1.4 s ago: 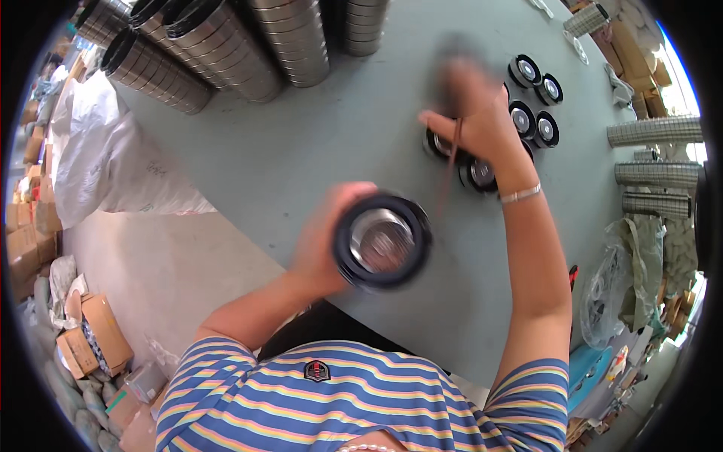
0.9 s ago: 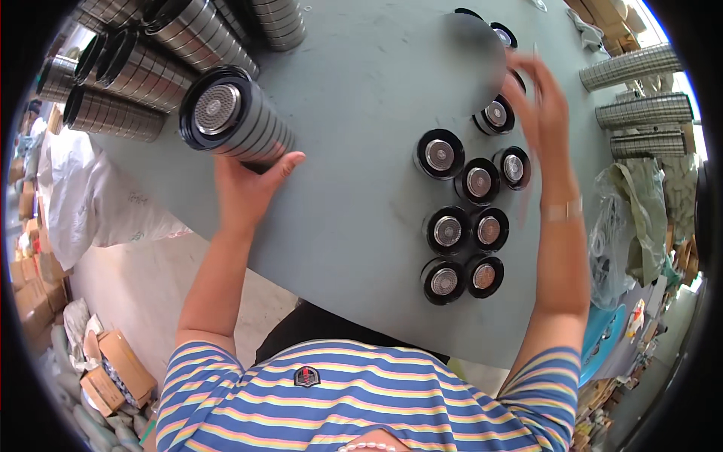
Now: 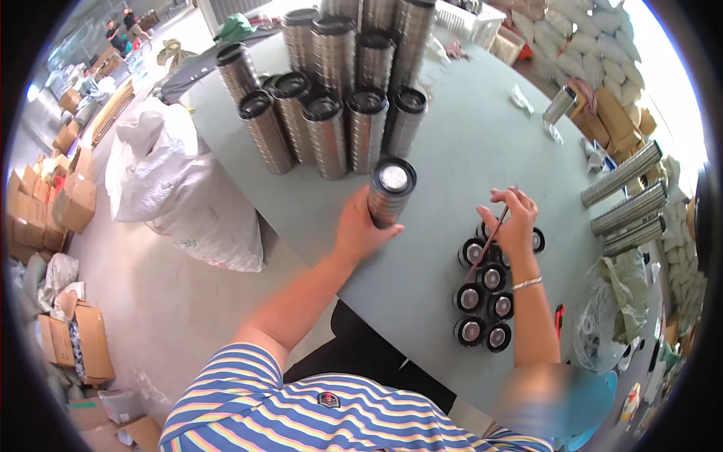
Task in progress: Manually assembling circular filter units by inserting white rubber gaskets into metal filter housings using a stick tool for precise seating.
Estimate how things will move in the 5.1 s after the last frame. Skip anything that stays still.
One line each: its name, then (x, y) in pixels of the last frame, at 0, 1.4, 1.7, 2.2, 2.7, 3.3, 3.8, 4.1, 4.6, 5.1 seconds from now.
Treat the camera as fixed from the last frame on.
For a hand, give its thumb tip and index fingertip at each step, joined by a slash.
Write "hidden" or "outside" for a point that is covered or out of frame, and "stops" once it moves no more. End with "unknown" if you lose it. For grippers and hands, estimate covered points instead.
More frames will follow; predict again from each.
stack of metal filter housings: (390, 192) (410, 167) (399, 146) stops
thin brown stick tool: (489, 241) (394, 207) (397, 189) (489, 269) (557, 338) (560, 325) stops
bunch of white rubber gaskets: hidden hidden hidden hidden hidden hidden hidden (565, 312) (531, 344) (532, 343)
left hand: (400, 229)/(377, 190) (345, 197)/(331, 183) (349, 200)/(334, 186) (318, 181)/(327, 175) (312, 180)/(312, 177) (296, 189)/(297, 193) (318, 184)/(319, 188) (329, 180)/(326, 185) (392, 242)/(391, 238) (475, 356)/(479, 323)
right hand: (481, 211)/(497, 200) (388, 196)/(420, 175) (389, 182)/(414, 163) (459, 241)/(458, 232) (541, 332)/(544, 343) (596, 294)/(601, 289) (600, 302)/(605, 301) (553, 316)/(556, 310) (517, 357)/(530, 346) (537, 350)/(531, 346)

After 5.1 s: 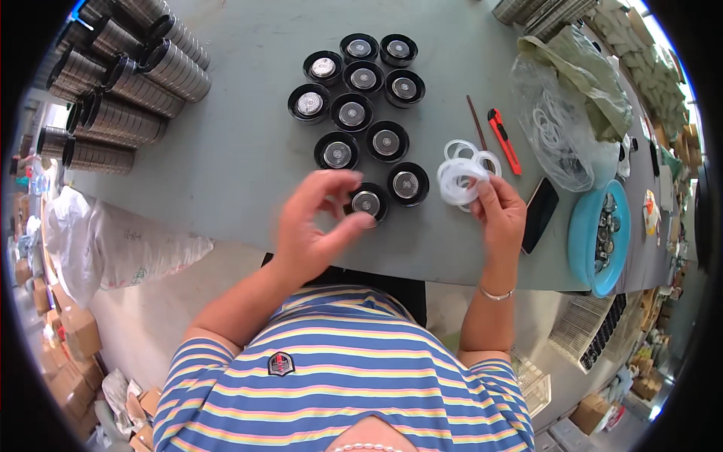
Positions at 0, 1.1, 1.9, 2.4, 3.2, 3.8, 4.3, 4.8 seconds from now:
small bunch of white gaskets: (461, 182) (364, 246) (349, 227) (363, 233) (341, 223) (349, 216) (350, 208) (337, 199)
white rubber gasket ring: hidden (403, 241) (410, 184) stops
white rubber gasket ring: hidden hidden hidden hidden (390, 206) hidden hidden (367, 207)
white rubber gasket ring: hidden hidden hidden hidden hidden hidden (364, 211) (386, 145)
left hand: (369, 227)/(356, 181) (364, 235)/(375, 225) (349, 220)/(356, 207) (352, 214)/(370, 211) (330, 205)/(339, 203) (335, 206)/(348, 201) (335, 200)/(340, 198) (318, 191)/(333, 186)
right hand: (482, 183)/(472, 179) (430, 233)/(433, 228) (428, 198)/(430, 192) (391, 231)/(389, 214) (416, 208)/(419, 202) (368, 224)/(373, 207) (387, 201)/(388, 194) (398, 157)/(399, 152)

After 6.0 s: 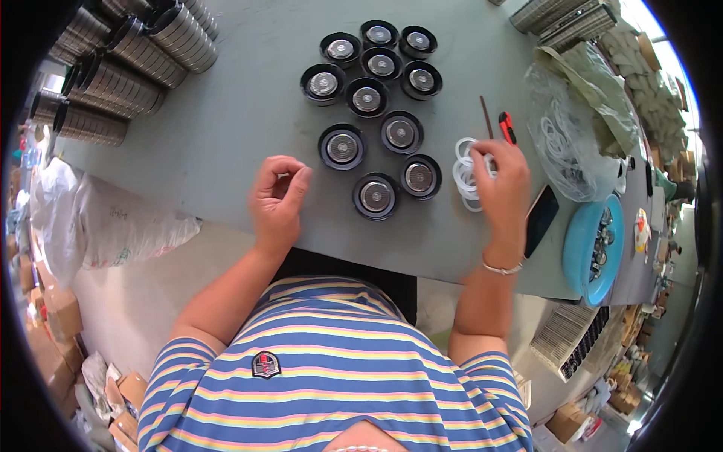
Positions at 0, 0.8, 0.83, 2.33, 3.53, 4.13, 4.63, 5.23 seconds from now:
small bunch of white gaskets: (472, 162) (416, 217) (413, 220) (363, 103) (344, 79) (341, 69) (333, 57) (356, 64)
left hand: (306, 172)/(300, 171) (426, 225)/(420, 186) (421, 220)/(418, 190) (380, 89)/(381, 82) (346, 62)/(354, 62) (343, 51)/(359, 56) (330, 48)/(337, 52) (344, 52)/(354, 52)
right hand: (474, 157)/(478, 151) (440, 222)/(434, 210) (442, 223)/(434, 209) (421, 102)/(418, 92) (414, 41)/(412, 36) (380, 71)/(377, 65) (409, 50)/(410, 41) (376, 59)/(374, 52)

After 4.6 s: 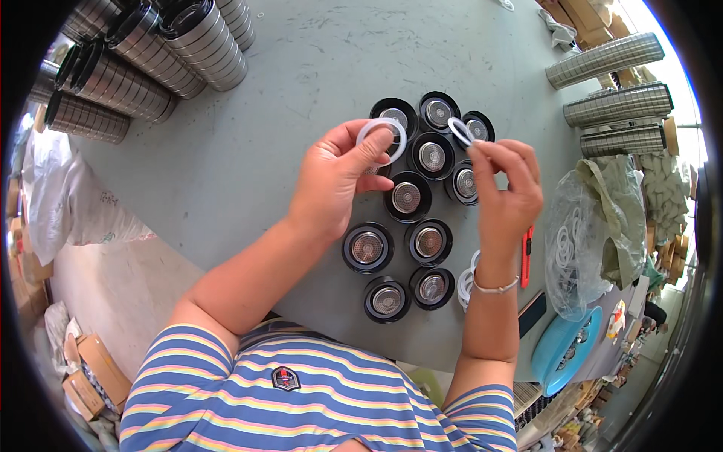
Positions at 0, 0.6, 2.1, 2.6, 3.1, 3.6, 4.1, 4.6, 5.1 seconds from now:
small bunch of white gaskets: (382, 141) (407, 163) hidden hidden hidden hidden hidden hidden hidden
white rubber gasket ring: hidden hidden hidden hidden hidden hidden hidden (486, 267) (450, 258)
left hand: (382, 131)/(387, 132) (399, 148)/(408, 145) (359, 102)/(359, 107) (370, 118)/(369, 117) (415, 168)/(422, 165) (384, 145)/(401, 133) (393, 149)/(408, 145) (447, 268)/(462, 232) (432, 207)/(416, 206)
right hand: (466, 154)/(472, 146) (431, 163)/(430, 151) (433, 119)/(439, 117) (431, 186)/(439, 179) (447, 187)/(442, 182) (442, 185)/(444, 179) (500, 255)/(506, 244) (491, 275)/(501, 271) (479, 245)/(480, 237)

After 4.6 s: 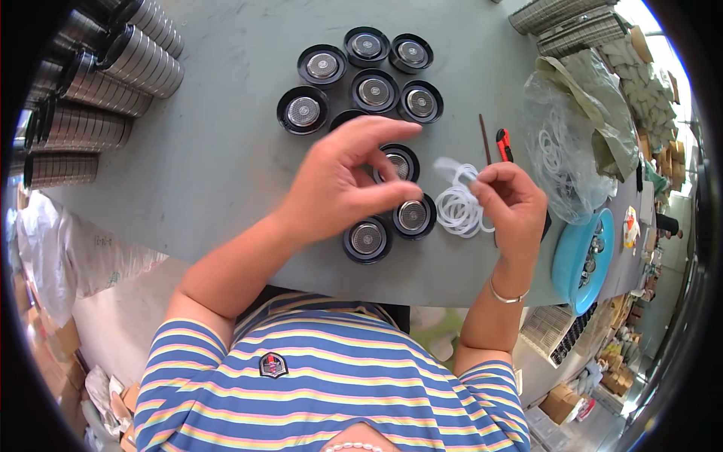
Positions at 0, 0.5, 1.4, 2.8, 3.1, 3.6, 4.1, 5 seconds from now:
white rubber gasket ring: (455, 172) (400, 162) (346, 135) hidden hidden hidden hidden hidden
white rubber gasket ring: hidden hidden hidden (412, 177) (327, 120) (319, 118) (311, 115) (311, 115)
white rubber gasket ring: hidden hidden hidden (410, 152) (251, 43) (340, 95) (495, 213) hidden
left hand: (410, 181)/(416, 141) (370, 121)/(354, 125) (288, 53)/(286, 65) (385, 129)/(395, 142) (222, 49)/(237, 38) (328, 89)/(330, 82) (281, 171)/(285, 168) (366, 258)/(358, 215)
right hand: (472, 186)/(481, 179) (440, 151)/(440, 143) (481, 175)/(486, 169) (448, 185)/(446, 170) (351, 100)/(351, 101) (358, 125)/(355, 75) (511, 210)/(514, 207) (497, 183)/(501, 180)

